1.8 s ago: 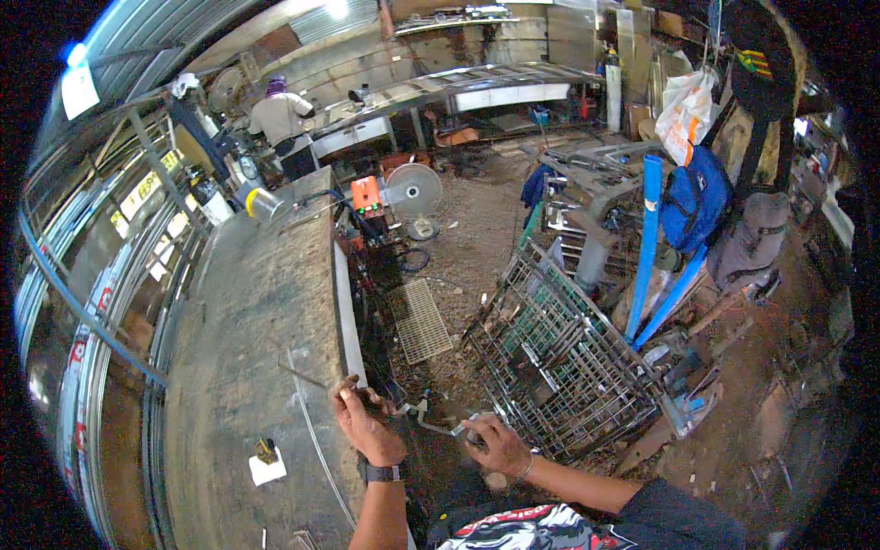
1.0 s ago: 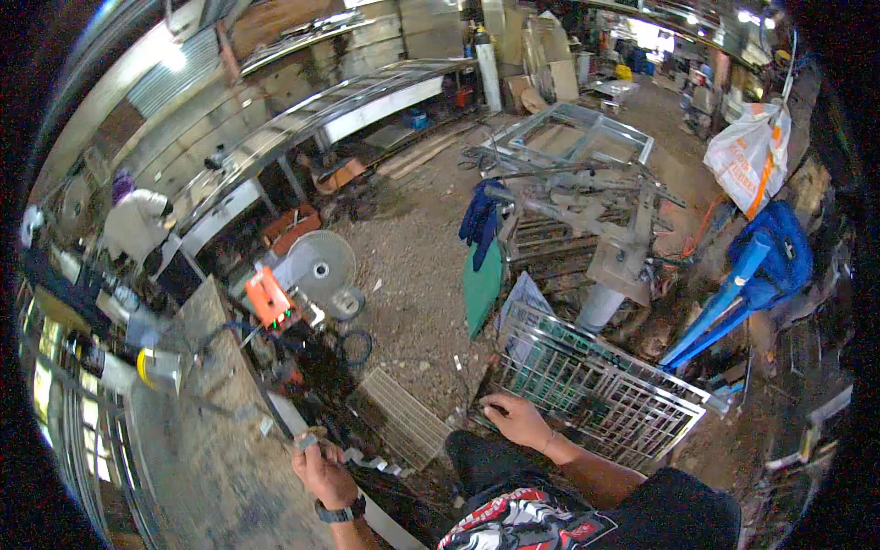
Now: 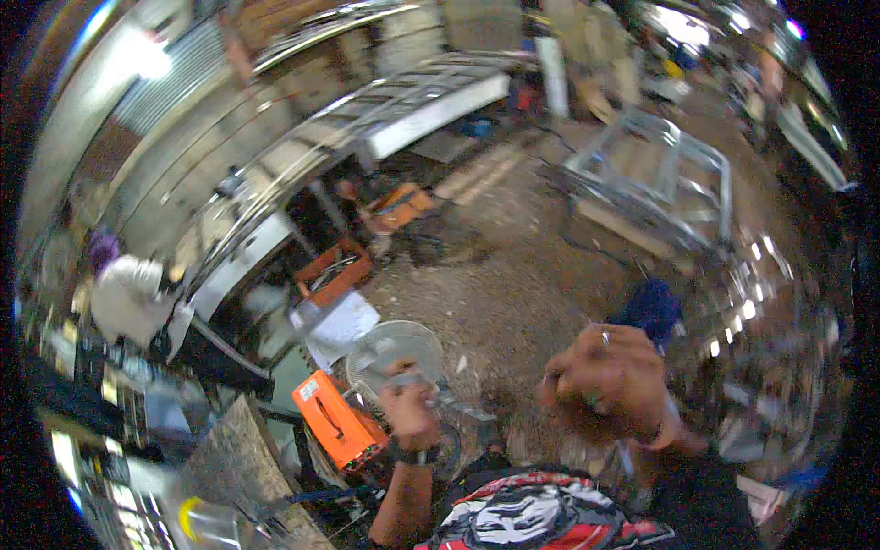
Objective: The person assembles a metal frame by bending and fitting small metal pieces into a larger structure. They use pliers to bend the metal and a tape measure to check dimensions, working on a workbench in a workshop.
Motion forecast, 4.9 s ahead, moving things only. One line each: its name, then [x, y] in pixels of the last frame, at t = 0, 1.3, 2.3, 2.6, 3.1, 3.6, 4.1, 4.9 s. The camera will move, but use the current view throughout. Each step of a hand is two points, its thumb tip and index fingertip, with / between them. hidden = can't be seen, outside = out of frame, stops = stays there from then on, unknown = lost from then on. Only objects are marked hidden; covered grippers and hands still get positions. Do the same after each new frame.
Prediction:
bent zigzag metal strip: [429, 393] [375, 143] [283, 152] [268, 158] [232, 214] [212, 251] [204, 265] [198, 260]
left hand: [424, 389]/[408, 361] [368, 138]/[371, 142] [278, 156]/[280, 159] [260, 165]/[262, 168] [221, 216]/[227, 218] [205, 253]/[208, 253] [199, 265]/[196, 273] [194, 262]/[195, 265]
right hand: [552, 387]/[543, 365] [384, 154]/[378, 149] [286, 143]/[276, 142] [262, 151]/[256, 150] [236, 199]/[231, 202] [233, 214]/[234, 215] [231, 235]/[231, 235] [222, 252]/[227, 246]

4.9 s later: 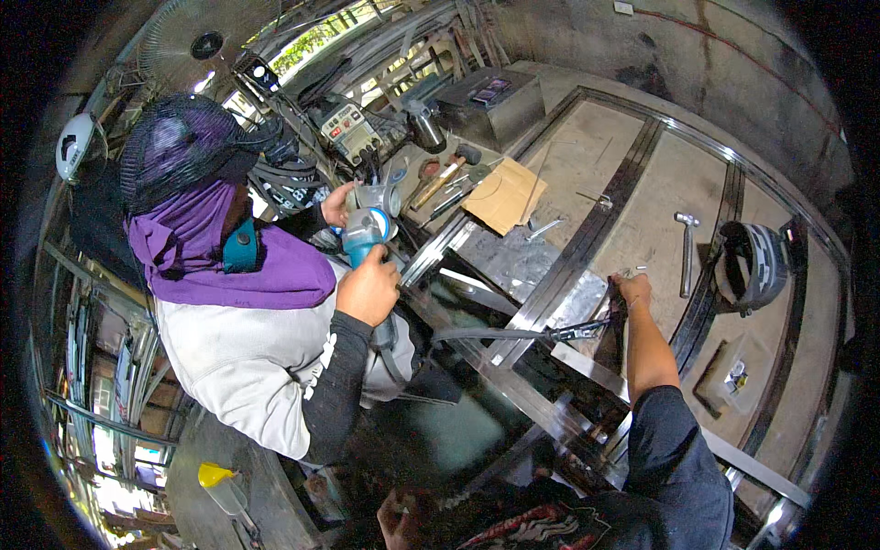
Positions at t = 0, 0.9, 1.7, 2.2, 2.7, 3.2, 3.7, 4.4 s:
bent zigzag metal strip: [424, 503] [441, 496] [543, 539] outside hidden hidden hidden hidden
steel locking pliers: [623, 286] [697, 254] outside outside outside hidden hidden hidden
left hand: [409, 500]/[414, 491] [441, 489]/[454, 489] [540, 541]/[556, 544] outside unknown
right hand: [617, 282]/[635, 281] [706, 248]/[737, 247] outside outside outside unknown

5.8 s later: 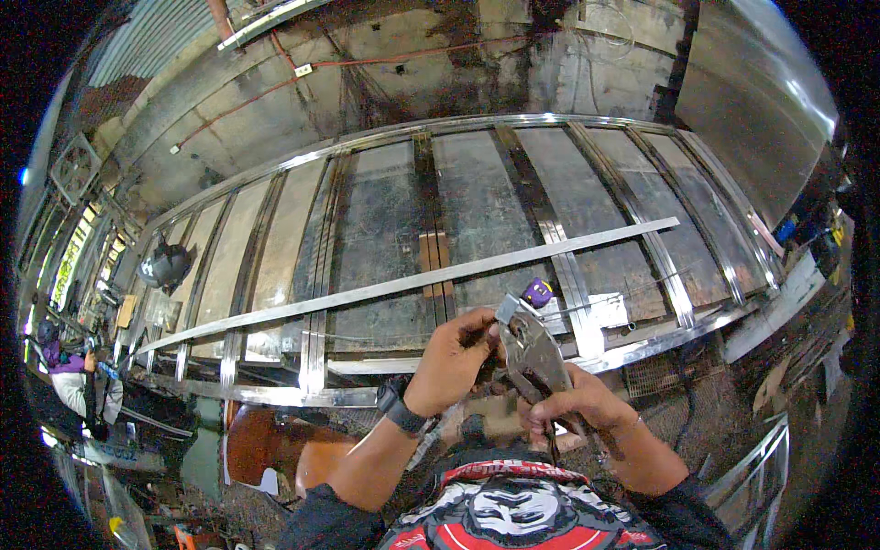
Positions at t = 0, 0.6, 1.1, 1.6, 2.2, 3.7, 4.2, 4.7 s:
bent zigzag metal strip: [492, 337] [485, 408] [498, 431] [497, 436] [515, 397] [465, 297] [476, 301] [479, 311]
steel locking pliers: [536, 364] [522, 418] [534, 439] [530, 446] [547, 407] [552, 355] [527, 343] [517, 340]
left hand: [497, 329]/[509, 324] [484, 399]/[495, 384] [485, 427]/[505, 407] [481, 440]/[502, 412] [504, 403]/[514, 374] [453, 274]/[464, 301] [463, 284]/[483, 288] [479, 303]/[488, 291]
right hand: [538, 415]/[520, 403] [518, 434]/[518, 423] [535, 447]/[531, 432] [539, 456]/[531, 429] [529, 426]/[536, 421] [530, 369]/[529, 376] [510, 364]/[500, 360] [495, 364]/[498, 355]

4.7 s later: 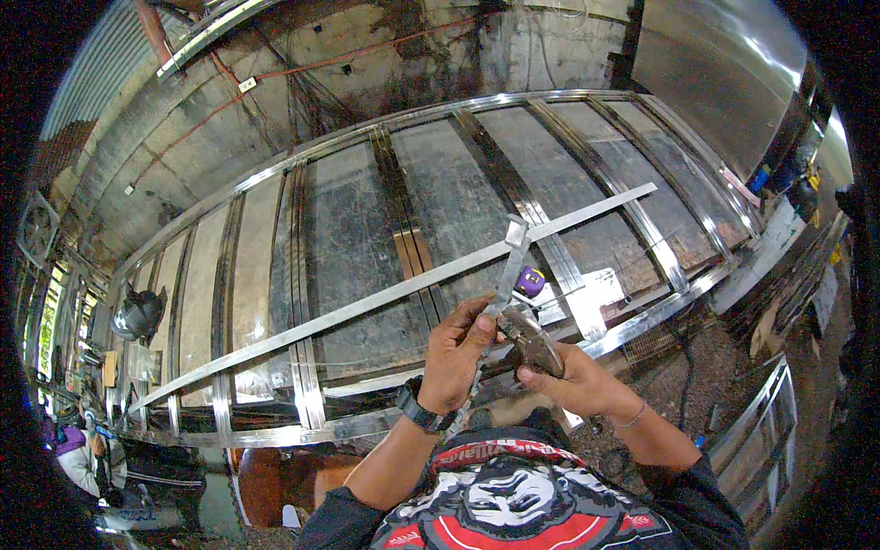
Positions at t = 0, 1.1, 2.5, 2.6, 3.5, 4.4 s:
bent zigzag metal strip: [488, 323] [543, 354] [464, 330] [462, 333] [430, 339] [465, 340]
steel locking pliers: [533, 346] [580, 364] [515, 354] [515, 353] [481, 340] [510, 345]
left hand: [489, 316]/[493, 298] [552, 378]/[553, 328] [484, 325]/[481, 329] [481, 328]/[479, 332] [445, 330]/[446, 331] [484, 332]/[484, 330]
right hand: [518, 378]/[514, 364] [569, 391]/[553, 364] [536, 392]/[537, 388] [538, 386]/[537, 384] [555, 357]/[541, 350] [552, 337]/[507, 365]

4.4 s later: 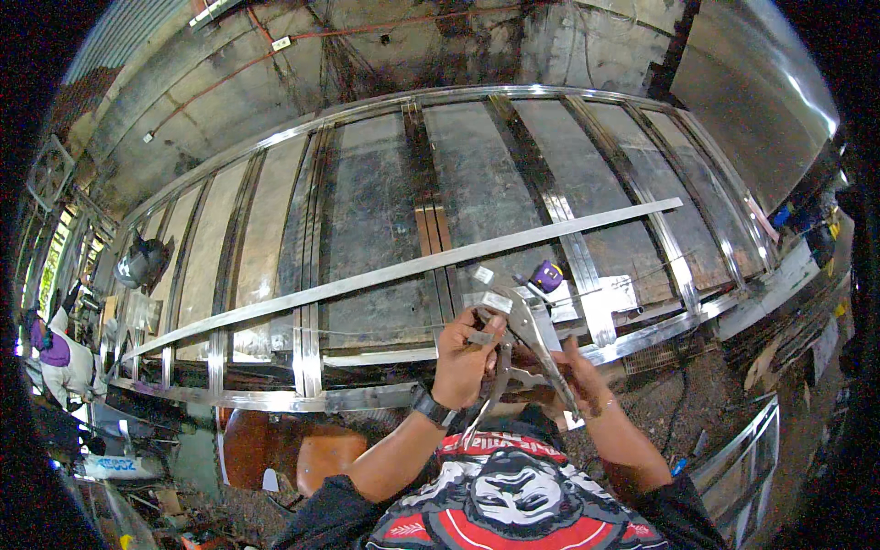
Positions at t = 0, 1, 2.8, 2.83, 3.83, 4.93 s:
bent zigzag metal strip: [481, 327] [497, 319] [566, 414] [568, 415] [562, 464] [570, 459]
steel locking pliers: [525, 338] [554, 363] [609, 416] [610, 417] [581, 453] [592, 423]
left hand: [503, 321]/[502, 320] [506, 340]/[510, 301] [564, 422]/[571, 393] [567, 426]/[574, 397] [584, 487]/[575, 456] [592, 476]/[571, 453]
right hand: [568, 337]/[516, 357] [546, 408]/[537, 387] [593, 440]/[587, 414] [594, 441]/[589, 419] [579, 470]/[571, 449] [599, 454]/[583, 422]

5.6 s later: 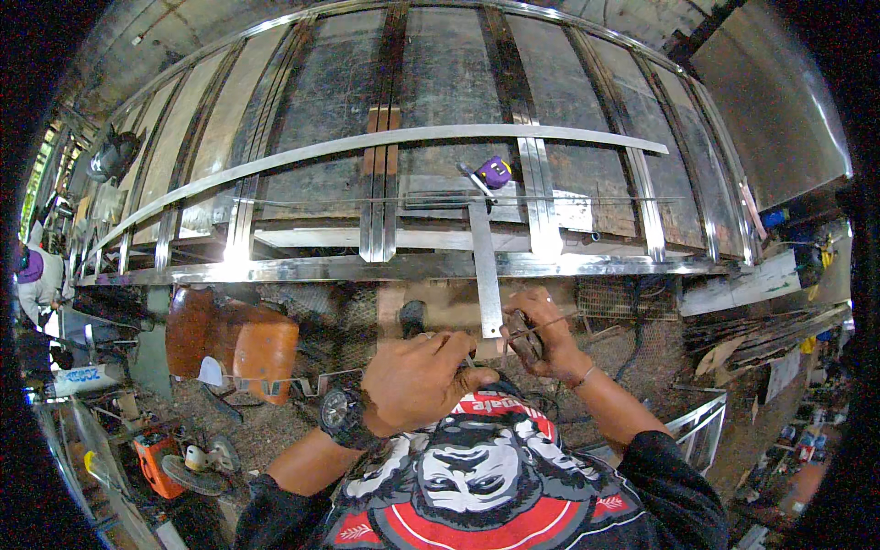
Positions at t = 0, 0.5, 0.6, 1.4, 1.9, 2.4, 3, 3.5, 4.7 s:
bent zigzag metal strip: [467, 353] [472, 363] [473, 364] [477, 355] [479, 347] [486, 340] [470, 300] [443, 302] [437, 376]
steel locking pliers: [523, 334] [526, 336] [529, 336] [519, 319] [517, 313] [523, 287] [525, 322] [487, 327] [469, 395]
left hand: [490, 378]/[463, 349] [498, 383]/[472, 350] [500, 384]/[474, 351] [500, 368]/[465, 354] [502, 358]/[466, 351] [496, 365]/[470, 327] [464, 325]/[466, 288] [426, 318]/[439, 276] [422, 399]/[443, 355]
right hand: [513, 342]/[506, 308] [514, 336]/[512, 308] [516, 325]/[513, 306] [494, 328]/[505, 293] [491, 325]/[505, 291] [517, 298]/[514, 274] [508, 362]/[494, 325] [462, 361]/[460, 331] [450, 416]/[448, 394]

